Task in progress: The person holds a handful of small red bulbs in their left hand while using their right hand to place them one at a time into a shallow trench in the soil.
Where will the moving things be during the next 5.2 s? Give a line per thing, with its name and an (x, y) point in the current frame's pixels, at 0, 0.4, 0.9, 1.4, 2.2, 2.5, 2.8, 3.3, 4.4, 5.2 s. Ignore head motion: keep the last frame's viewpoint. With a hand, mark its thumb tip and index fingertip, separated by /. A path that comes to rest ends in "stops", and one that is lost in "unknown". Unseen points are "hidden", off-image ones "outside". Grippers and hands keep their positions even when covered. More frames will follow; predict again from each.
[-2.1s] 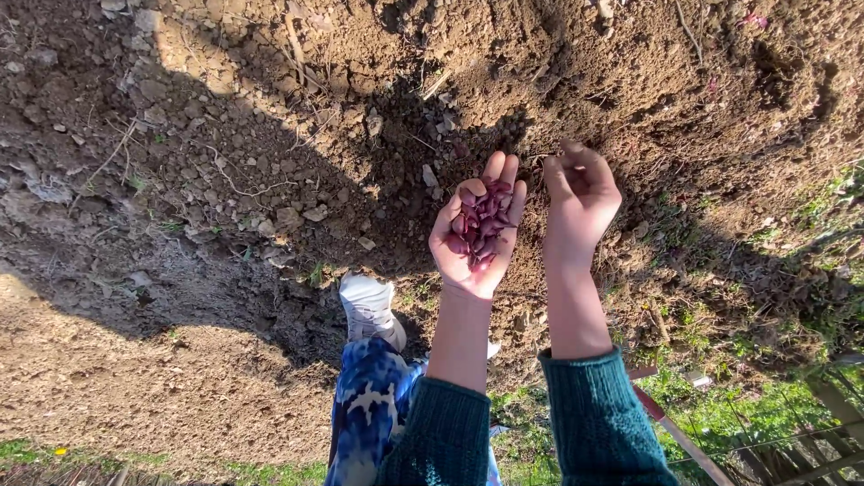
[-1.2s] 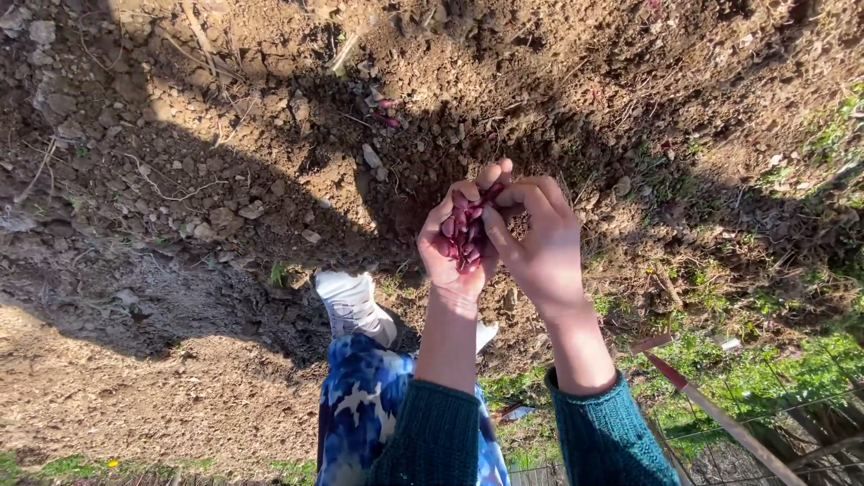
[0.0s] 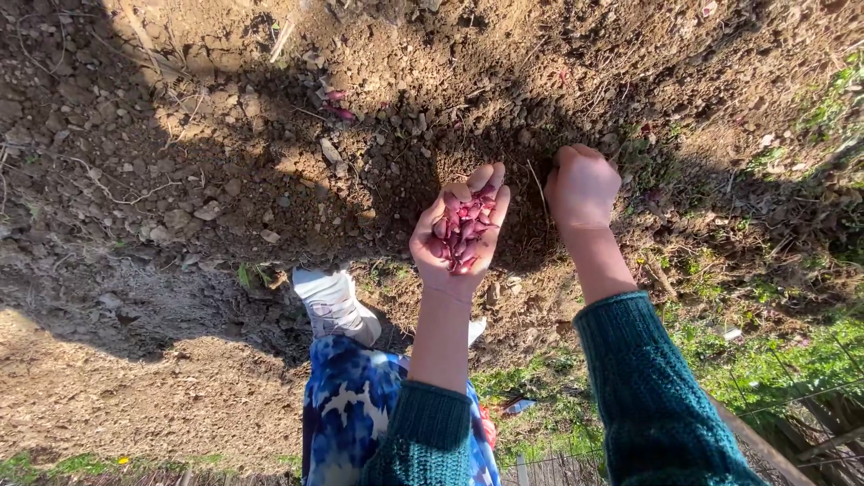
handful of small red bulbs: (463, 227) (462, 229) (453, 237) (428, 236) (406, 230) (402, 230) (401, 230) (388, 231) (319, 381) hidden
small red bulb: hidden hidden (469, 234) (521, 201) hidden hidden hidden hidden hidden hidden
left hand: (440, 202)/(464, 196) (440, 199)/(462, 196) (438, 210)/(459, 211) (408, 208)/(425, 203) (380, 204)/(399, 198) (375, 204)/(394, 196) (375, 204)/(393, 197) (360, 205)/(376, 200) (279, 340)/(309, 346) unknown
right hand: (557, 171)/(560, 165) (559, 177)/(554, 168) (475, 249)/(476, 230) (510, 205)/(514, 193) (498, 170)/(496, 162) (498, 165)/(496, 159) (480, 138)/(477, 121) (449, 160)/(450, 152) (432, 168)/(432, 167) outside

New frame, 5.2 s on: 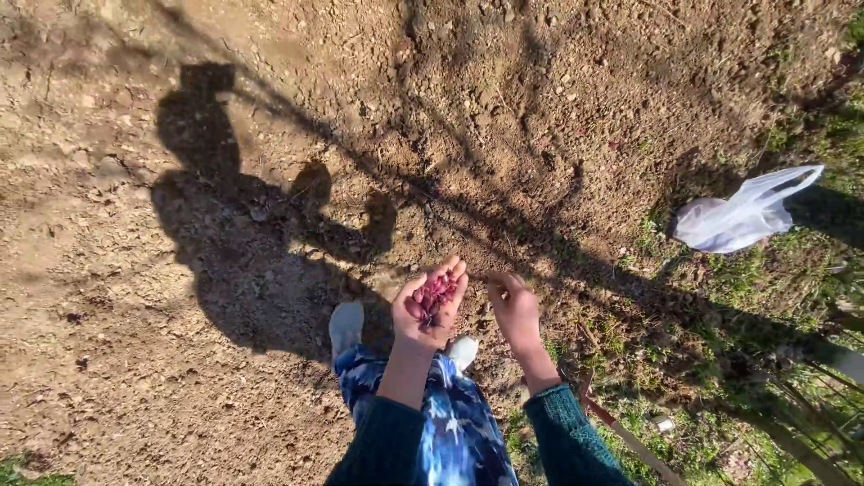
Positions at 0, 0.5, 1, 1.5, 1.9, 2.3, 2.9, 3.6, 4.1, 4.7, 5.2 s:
handful of small red bulbs: (432, 297) (365, 263) (266, 217) (279, 204) (302, 195) (318, 183) (326, 191) (361, 177) (381, 148) (374, 138) (370, 139)
left hand: (425, 279)/(440, 270) (366, 240)/(380, 233) (277, 193)/(295, 191) (286, 179)/(303, 181) (311, 169)/(324, 173) (327, 166)/(336, 172) (334, 183)/(343, 187) (368, 169)/(378, 173) (387, 141)/(394, 142) (379, 132)/(385, 133) (375, 132)/(381, 132)
right hand: (489, 284)/(488, 277) (436, 284)/(438, 275) (357, 265)/(354, 252) (364, 252)/(364, 245) (382, 236)/(383, 231) (396, 244)/(399, 243) (370, 232)/(372, 234) (422, 189)/(423, 189) (482, 112)/(478, 110) (482, 124)/(474, 130) (474, 123)/(473, 135)

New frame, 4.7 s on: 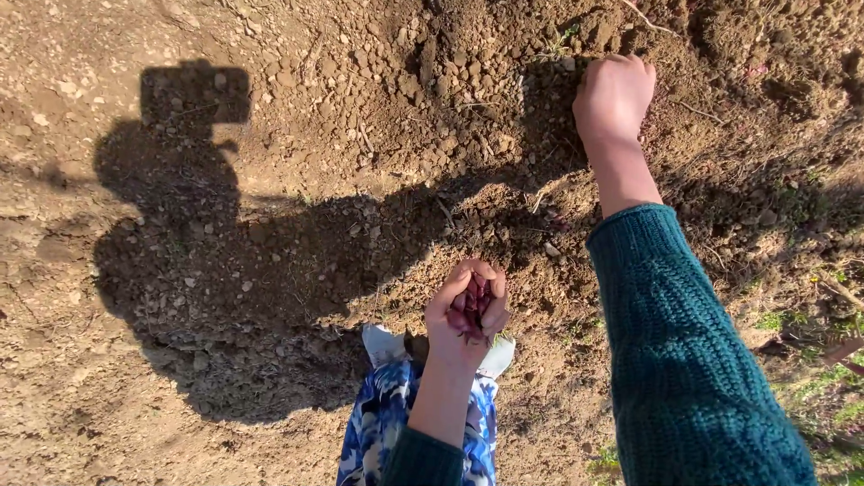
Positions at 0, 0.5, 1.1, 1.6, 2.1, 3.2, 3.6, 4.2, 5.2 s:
handful of small red bulbs: (471, 304) (462, 305) (457, 294) (442, 292) (437, 300) (434, 304) (473, 326) (503, 342) (515, 340)
small red bulb: hidden hidden hidden (447, 310) (541, 13) hidden hidden hidden hidden
left hand: (471, 277)/(486, 281) (461, 277)/(477, 280) (448, 273)/(466, 268) (434, 271)/(456, 270) (427, 266)/(445, 267) (428, 272)/(444, 276) (466, 298)/(486, 297) (497, 312)/(518, 313) (506, 313)/(529, 313)
right hand: (599, 78)/(588, 98) (580, 81)/(591, 110) (446, 342)/(455, 313) (446, 326)/(450, 303) (547, 18)/(542, 3) (531, 35)/(545, 38) (586, 223)/(592, 219) (570, 229)/(578, 221) (567, 200)/(573, 195)

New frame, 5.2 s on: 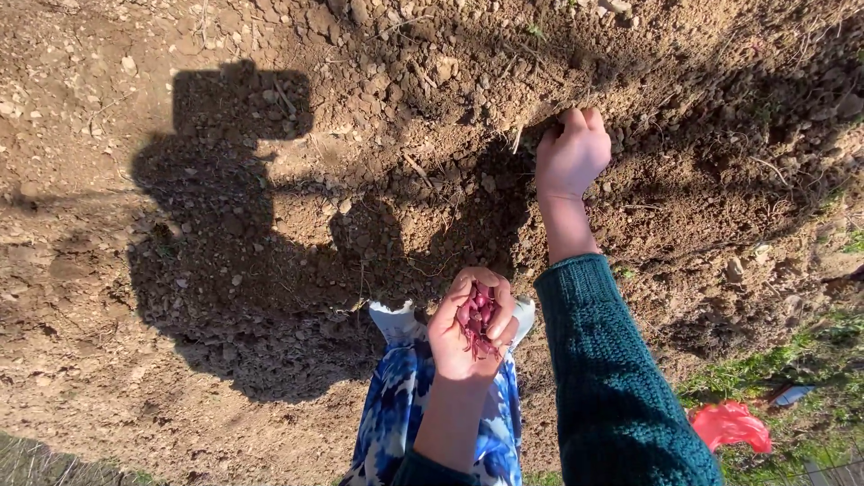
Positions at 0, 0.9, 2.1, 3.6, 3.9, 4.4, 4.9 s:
handful of small red bulbs: (477, 316) (495, 335) (463, 320) (417, 312) (417, 307) (421, 308) (413, 308)
left hand: (466, 284)/(490, 281) (483, 297)/(505, 299) (443, 288)/(463, 286) (392, 289)/(405, 282) (393, 284)/(406, 278) (398, 286)/(410, 278) (394, 288)/(401, 280)
right hand: (557, 130)/(562, 122) (551, 158)/(556, 155) (531, 252)/(535, 243) (500, 140)/(509, 146) (496, 141)/(501, 148) (490, 157)/(494, 155) (426, 337)/(436, 317)

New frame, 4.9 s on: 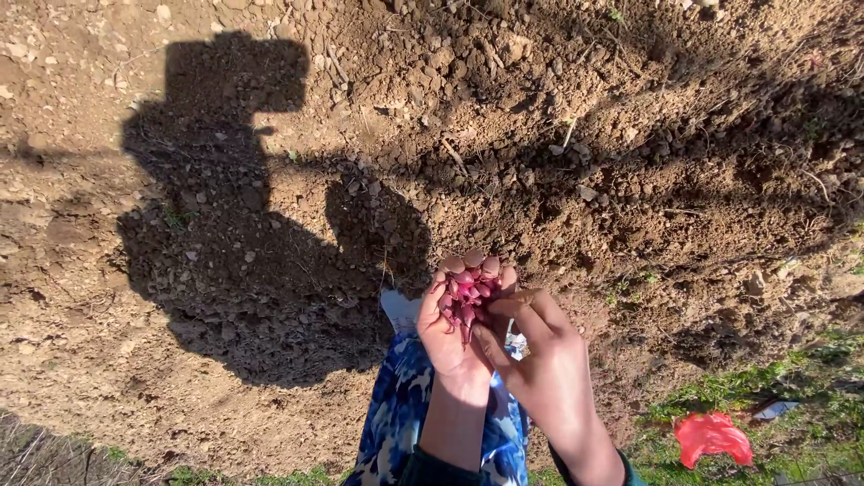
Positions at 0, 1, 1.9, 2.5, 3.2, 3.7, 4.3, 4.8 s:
handful of small red bulbs: (466, 297) (469, 295) (474, 299) (457, 298) (443, 293) (432, 292) (426, 282) (437, 279)
left hand: (445, 275)/(457, 268) (440, 275)/(457, 267) (446, 276)/(460, 265) (435, 282)/(448, 285) (404, 279)/(418, 268) (399, 279)/(410, 267) (394, 278)/(399, 263) (406, 278)/(408, 263)
right hand: (482, 329)/(493, 309) (556, 178)/(561, 177) (546, 208)/(544, 201) (468, 344)/(454, 319) (520, 264)/(516, 260) (504, 129)/(511, 132) (502, 130)/(504, 133) (486, 251)/(476, 247)

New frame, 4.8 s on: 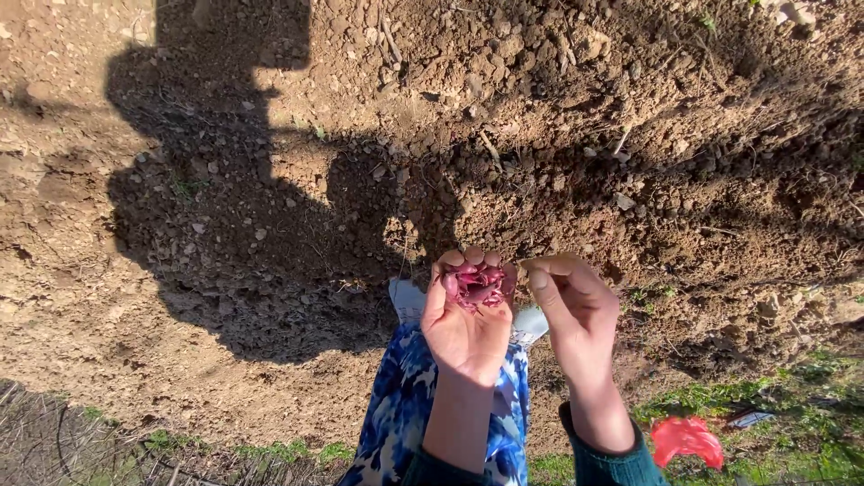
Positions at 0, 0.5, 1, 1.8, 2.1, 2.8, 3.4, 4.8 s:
handful of small red bulbs: (477, 285) (475, 292) (479, 292) (481, 294) (472, 294) (474, 335) outside outside
small red bulb: hidden (493, 302) (565, 210) hidden hidden hidden hidden hidden
left hand: (443, 281)/(447, 265) (441, 276)/(461, 274) (438, 278)/(458, 266) (443, 281)/(463, 270) (437, 279)/(458, 270) (439, 317)/(456, 309) outside outside
right hand: (541, 264)/(527, 257) (493, 319)/(494, 304) (567, 222)/(573, 211) (540, 189)/(538, 189) (536, 183)/(538, 180) (559, 258)/(556, 247) outside outside

